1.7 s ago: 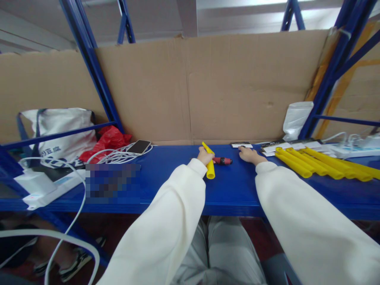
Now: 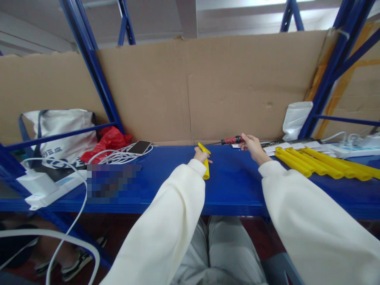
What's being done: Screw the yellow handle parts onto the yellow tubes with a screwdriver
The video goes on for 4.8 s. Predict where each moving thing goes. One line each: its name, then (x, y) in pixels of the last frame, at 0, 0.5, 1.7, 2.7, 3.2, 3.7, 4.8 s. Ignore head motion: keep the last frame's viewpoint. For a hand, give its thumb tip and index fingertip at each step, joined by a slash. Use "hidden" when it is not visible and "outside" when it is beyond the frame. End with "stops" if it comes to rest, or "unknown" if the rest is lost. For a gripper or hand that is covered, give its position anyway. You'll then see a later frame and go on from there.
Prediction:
right hand: (239, 131)/(240, 138) (237, 131)/(241, 139) (242, 130)/(247, 137) stops

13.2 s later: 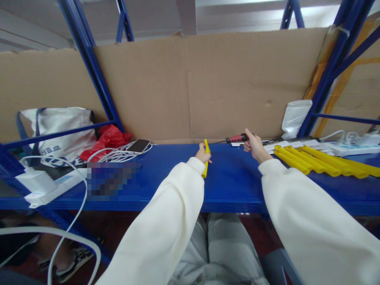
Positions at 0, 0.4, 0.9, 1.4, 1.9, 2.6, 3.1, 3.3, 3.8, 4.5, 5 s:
yellow T-shaped scraper handle: (207, 158) (207, 158) (206, 158) (208, 156) (212, 156) (215, 156) (215, 155) (211, 156) (211, 155) (221, 159) (237, 152)
red and black screwdriver: (236, 139) (236, 138) (238, 139) (227, 148) (222, 156) (223, 160) stops
left hand: (209, 156)/(207, 146) (209, 156)/(207, 146) (209, 155)/(206, 144) (211, 154)/(210, 143) (215, 156)/(217, 142) (219, 159)/(223, 143) (219, 157)/(220, 143) (215, 156)/(215, 141) (215, 155)/(214, 141) (230, 151)/(225, 140) (246, 145)/(241, 141)
right hand: (242, 128)/(246, 136) (242, 127)/(246, 136) (246, 130)/(249, 134) (230, 142)/(235, 144) (222, 152)/(226, 149) (221, 145)/(225, 146) (220, 145)/(226, 146) (227, 144)/(229, 146) (254, 151)/(251, 150) (252, 145)/(249, 144) (254, 143)/(251, 143)

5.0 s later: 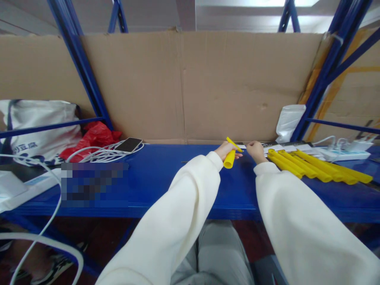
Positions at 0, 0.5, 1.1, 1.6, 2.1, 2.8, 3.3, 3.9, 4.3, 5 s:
yellow T-shaped scraper handle: (231, 154) (225, 151) (199, 153) (207, 147) (212, 148) (213, 149) stops
left hand: (240, 148)/(236, 143) (232, 146)/(229, 141) (206, 152)/(203, 134) (204, 157)/(213, 145) (205, 158)/(216, 149) (207, 159)/(219, 152) (205, 159)/(217, 152) (205, 159)/(217, 153) (205, 159)/(218, 153) (207, 159)/(220, 151)
right hand: (249, 146)/(246, 146) (244, 149)/(239, 148) (234, 155)/(226, 153) (235, 153)/(229, 152) (236, 153)/(231, 150) (221, 148)/(220, 151) (245, 147)/(251, 150) (244, 150)/(251, 154) (245, 151)/(251, 152) (220, 150)/(212, 146)

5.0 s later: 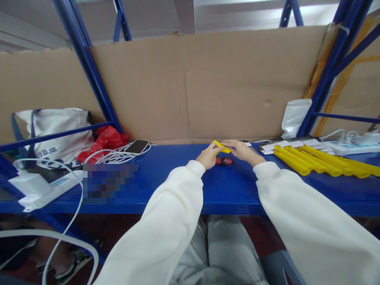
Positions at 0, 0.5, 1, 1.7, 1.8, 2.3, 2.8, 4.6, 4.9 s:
small yellow clamp plate: (223, 145) (224, 144) (236, 140) (236, 152) (235, 153) (235, 153) (234, 152) hidden (243, 150)
right hand: (226, 148)/(217, 144) (231, 148)/(218, 144) (234, 141)/(232, 141) (236, 150)/(237, 145) (238, 150)/(236, 147) (231, 154)/(229, 152) (232, 154)/(228, 152) unknown

